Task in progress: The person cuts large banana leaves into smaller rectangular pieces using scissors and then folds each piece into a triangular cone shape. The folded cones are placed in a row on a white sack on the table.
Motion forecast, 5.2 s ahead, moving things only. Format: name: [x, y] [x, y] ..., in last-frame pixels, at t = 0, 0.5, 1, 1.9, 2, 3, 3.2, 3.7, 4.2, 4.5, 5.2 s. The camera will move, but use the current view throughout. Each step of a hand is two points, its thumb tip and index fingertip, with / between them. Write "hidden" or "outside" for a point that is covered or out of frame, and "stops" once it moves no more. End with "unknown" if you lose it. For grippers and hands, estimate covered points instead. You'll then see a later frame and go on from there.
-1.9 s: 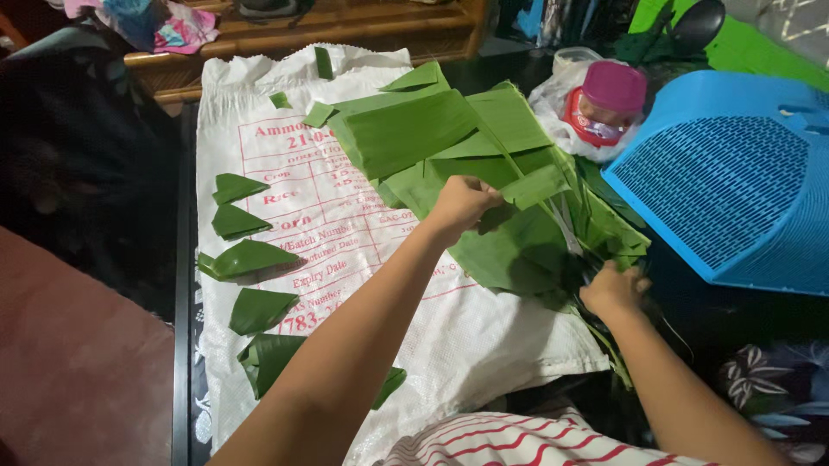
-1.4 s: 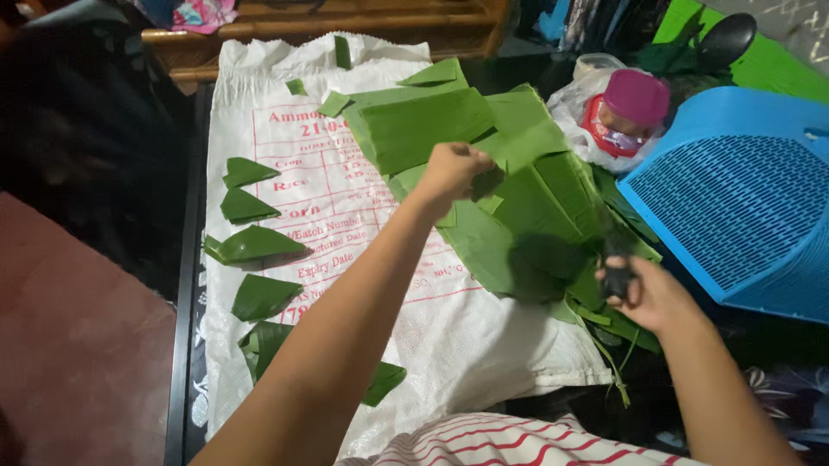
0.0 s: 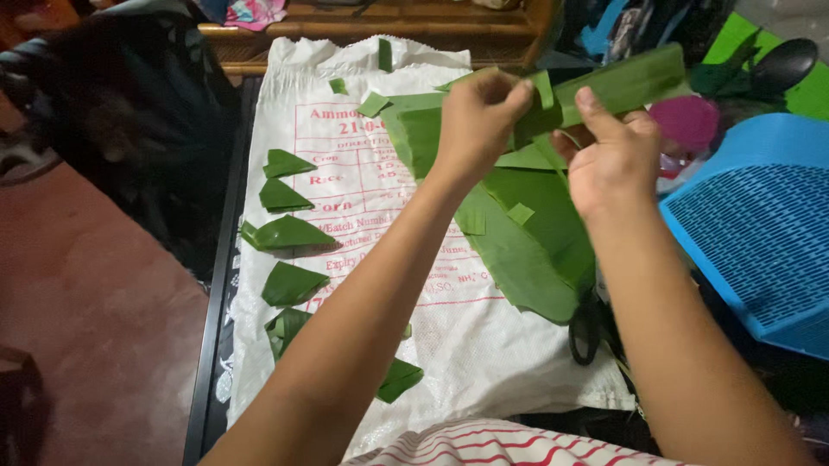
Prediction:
cut banana leaf piece: [589, 96] [548, 89] [523, 62] [552, 51] [551, 52] [559, 38] [565, 37] [553, 45] [549, 62] [538, 68] [536, 41]
left hand: [529, 82]/[523, 91] [512, 42]/[497, 47] [527, 34]/[508, 42] [528, 21]/[516, 18] [526, 20]/[526, 7] [539, 24]/[537, 16] [535, 38]/[535, 29] [533, 70]/[537, 30] [523, 64]/[537, 53] [513, 52]/[526, 30] [540, 81]/[526, 54]
right hand: [585, 91]/[595, 84] [537, 113]/[535, 77] [528, 84]/[553, 67] [564, 75]/[585, 39] [558, 80]/[581, 43] [555, 66]/[559, 40] [571, 59]/[571, 15] [578, 71]/[574, 30] [560, 77]/[562, 39] [557, 88]/[565, 50] [560, 88]/[573, 52]

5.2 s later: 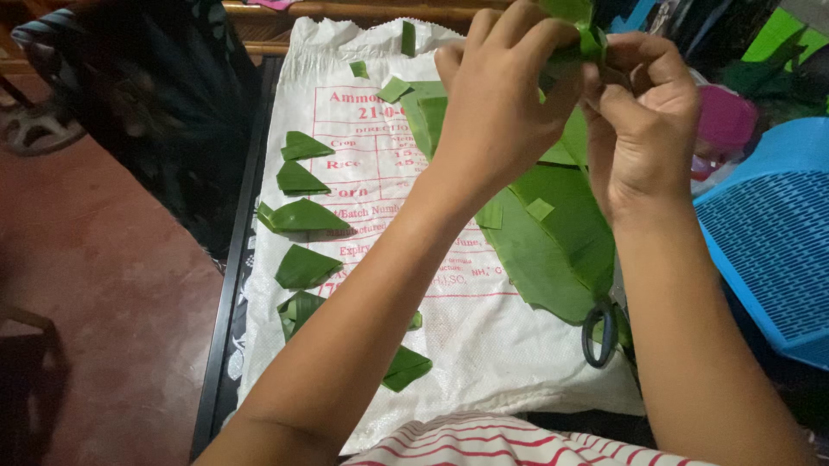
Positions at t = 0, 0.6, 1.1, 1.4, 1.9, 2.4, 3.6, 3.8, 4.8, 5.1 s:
cut banana leaf piece: [574, 36] [570, 37] [594, 9] [608, 2] outside [595, 13] [630, 19] [617, 12] outside outside
left hand: [575, 78]/[564, 50] [566, 54]/[558, 18] [569, 56]/[585, 37] [572, 60]/[590, 41] [584, 56]/[596, 19] [597, 66]/[586, 32] [587, 58]/[577, 40] [581, 58]/[572, 44] [582, 6]/outside [596, 3]/outside
right hand: [596, 86]/[612, 48] [598, 67]/[623, 44] [618, 72]/[616, 52] [632, 53]/[617, 34] [632, 57]/[613, 41] [619, 58]/[612, 48] [727, 20]/[677, 26] [674, 55]/[688, 30] [660, 2]/outside outside

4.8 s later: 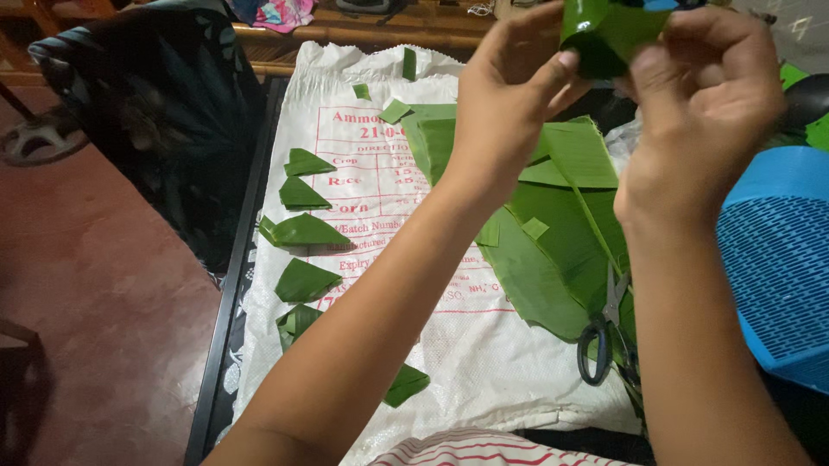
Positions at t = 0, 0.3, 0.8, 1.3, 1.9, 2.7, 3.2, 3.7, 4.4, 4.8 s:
cut banana leaf piece: [606, 36] [597, 38] [561, 54] [457, 158] [433, 212] [397, 266] [384, 255] [381, 276] [383, 275] [383, 266]
left hand: [577, 47]/[570, 3] [589, 45]/[561, 25] [548, 62]/[539, 37] [463, 161]/[464, 168] [418, 193]/[426, 216] [343, 232]/[357, 252] [344, 266]/[345, 259] [342, 265]/[344, 259] [362, 275]/[364, 266] [355, 264]/[355, 255]
right hand: [645, 47]/[676, 34] [635, 37]/[647, 34] [577, 64]/[580, 87] [481, 164]/[480, 171] [438, 193]/[437, 208] [408, 265]/[412, 262] [400, 255]/[400, 248] [413, 275]/[404, 267] [416, 289]/[396, 278] [425, 285]/[408, 266]

